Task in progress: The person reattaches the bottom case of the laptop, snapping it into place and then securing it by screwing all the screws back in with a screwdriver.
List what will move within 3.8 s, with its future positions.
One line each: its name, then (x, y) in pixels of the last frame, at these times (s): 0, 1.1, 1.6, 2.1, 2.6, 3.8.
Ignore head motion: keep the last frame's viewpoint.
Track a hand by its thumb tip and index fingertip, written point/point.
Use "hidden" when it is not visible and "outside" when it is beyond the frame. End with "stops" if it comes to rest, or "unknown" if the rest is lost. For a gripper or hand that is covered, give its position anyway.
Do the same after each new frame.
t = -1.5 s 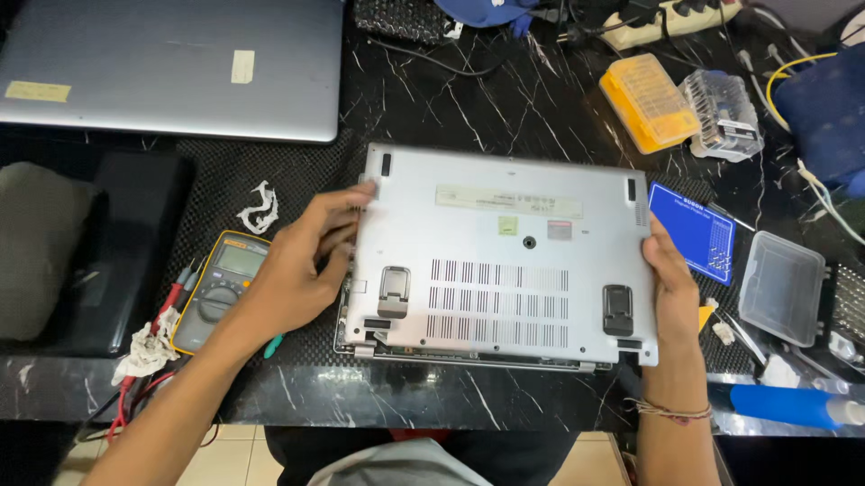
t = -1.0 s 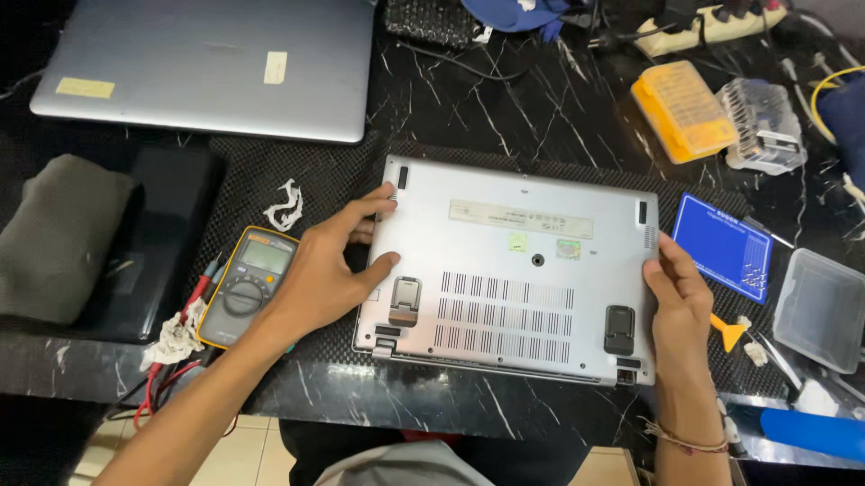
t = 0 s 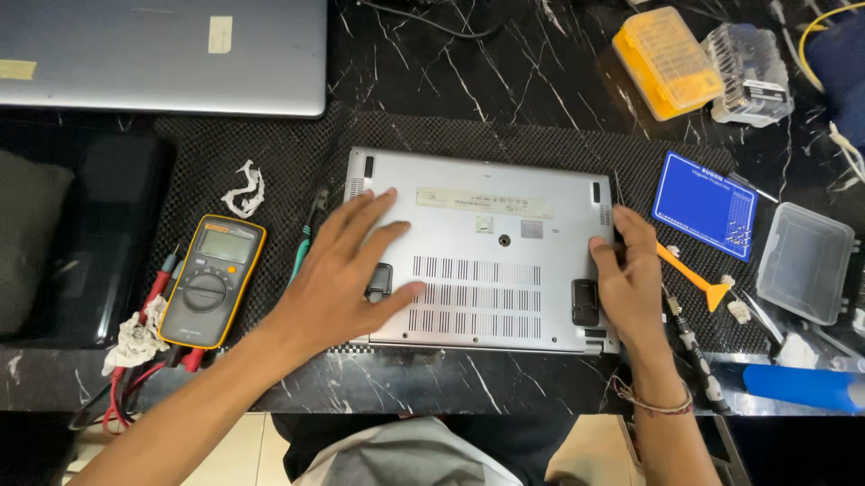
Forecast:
left hand: (420, 297)/(408, 235) (461, 368)/(481, 272) (483, 348)/(491, 197) (481, 292)/(468, 169) (462, 192)/(418, 161) (442, 155)/(398, 163)
right hand: (599, 249)/(615, 222) (490, 339)/(504, 197) (487, 285)/(516, 181) (483, 284)/(520, 172) (518, 197)/(535, 179) (540, 173)/(550, 175)

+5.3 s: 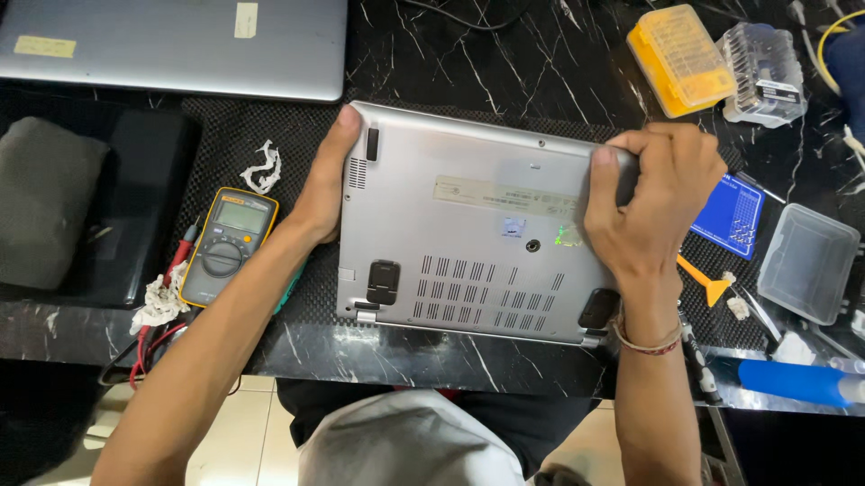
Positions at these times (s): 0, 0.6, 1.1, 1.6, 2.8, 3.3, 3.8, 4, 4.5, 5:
silver laptop bottom cover: (487, 227) (494, 233) (495, 234) (507, 247) (504, 242) (502, 250) (497, 240) (495, 242) (505, 239) (501, 237)
silver Acer laptop with black lid: (487, 227) (495, 235) (496, 236) (510, 248) (505, 243) (502, 251) (494, 242) stops
left hand: (352, 118)/(399, 130) (414, 134)/(402, 95) (518, 118)/(468, 125) (516, 113)/(473, 146) (484, 82)/(439, 108) (476, 68)/(438, 124) (342, 110)/(358, 144) (349, 115)/(357, 148) (357, 220)/(348, 236) (353, 227)/(351, 240)
right hand: (607, 156)/(614, 157) (616, 163)/(629, 161) (624, 165)/(633, 168) (619, 132)/(626, 187) (616, 113)/(605, 178) (512, 101)/(529, 152) (515, 94)/(538, 150) (467, 99)/(490, 141) (408, 87)/(448, 127) (416, 98)/(445, 125)

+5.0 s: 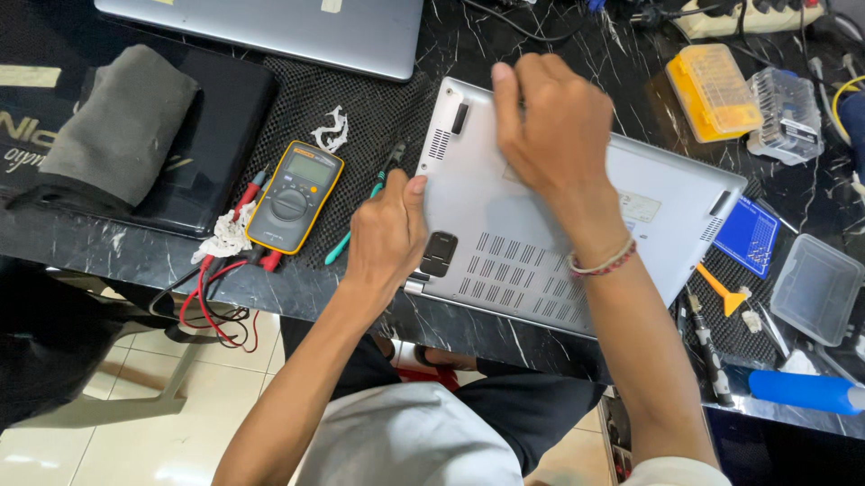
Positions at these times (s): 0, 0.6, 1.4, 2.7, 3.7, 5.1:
silver laptop bottom cover: (560, 216) (565, 220) (532, 223) (528, 220) (529, 230) (535, 230)
silver Acer laptop with black lid: (560, 216) (565, 220) (532, 223) (528, 220) (529, 230) (535, 230)
left hand: (420, 192)/(408, 208) (678, 103)/(627, 108) (729, 152)/(668, 162) (746, 169)/(695, 168) (580, 336)/(584, 311) (540, 326)/(529, 326)
right hand: (505, 77)/(524, 107) (622, 115)/(619, 141) (748, 174)/(704, 211) (695, 265)/(663, 281) (649, 272)/(641, 286) (593, 340)/(645, 280)

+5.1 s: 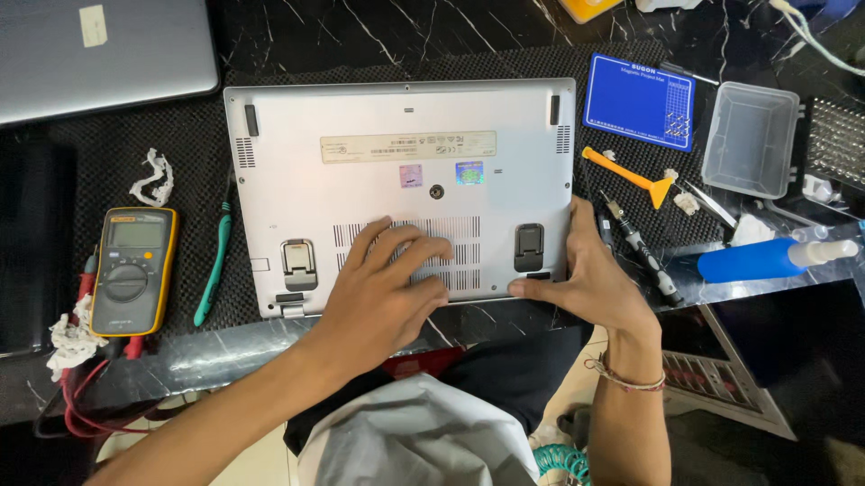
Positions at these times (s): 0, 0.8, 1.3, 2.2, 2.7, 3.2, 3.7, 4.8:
silver laptop bottom cover: (406, 203) (406, 203) (405, 211) (412, 212) (402, 203) (409, 232) (393, 234) (408, 219)
silver Acer laptop with black lid: (406, 203) (406, 203) (405, 211) (412, 212) (402, 203) (409, 232) (393, 234) (408, 219)
left hand: (443, 303)/(432, 307) (442, 307)/(425, 306) (440, 311)/(429, 305) (409, 118)/(388, 125) (411, 91)/(370, 102) (428, 165)/(362, 147) (420, 80)/(354, 135) (317, 321)/(245, 257)
right hand: (507, 294)/(548, 207) (527, 194)/(551, 170) (511, 168)/(553, 144) (532, 158)/(559, 146) (617, 76)/(538, 120) (594, 78)/(529, 128) (442, 57)/(489, 123) (396, 101)/(465, 106)

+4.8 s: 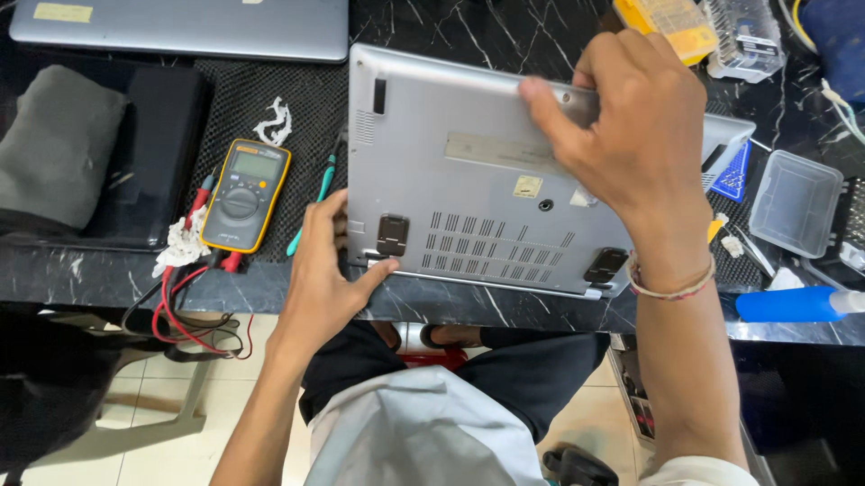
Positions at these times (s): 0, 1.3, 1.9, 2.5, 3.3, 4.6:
silver laptop bottom cover: (511, 192) (515, 192) (513, 186) (516, 187) (536, 188) hidden
silver Acer laptop with black lid: (511, 192) (513, 192) (513, 186) (516, 187) (537, 187) (500, 252)
left hand: (396, 272)/(352, 199) (387, 272)/(368, 196) (392, 268)/(366, 194) (395, 265)/(364, 193) (436, 253)/(349, 180) (383, 340)/(381, 346)
right hand: (534, 88)/(592, 102) (413, 261)/(418, 277) (438, 279)/(441, 285) (566, 247)/(640, 232) (646, 252)/(688, 221) (701, 303)/(638, 291)

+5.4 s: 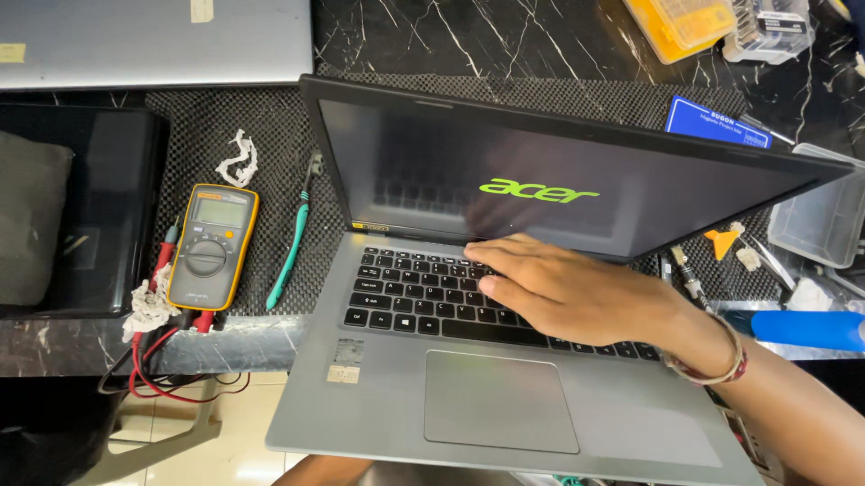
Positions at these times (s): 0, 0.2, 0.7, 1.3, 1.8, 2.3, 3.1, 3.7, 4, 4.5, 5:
silver Acer laptop with black lid: (497, 278) (500, 278) (504, 275) (466, 324) (462, 298) (454, 294) (460, 292) stops
right hand: (488, 292)/(469, 259) (485, 289)/(469, 265) (488, 288)/(468, 267) (467, 330)/(460, 271) (459, 300)/(469, 246) (452, 298)/(457, 274) (474, 294)/(464, 264) (524, 305)/(517, 278) (523, 311)/(512, 281) (533, 311)/(521, 286) (544, 316)/(526, 284)

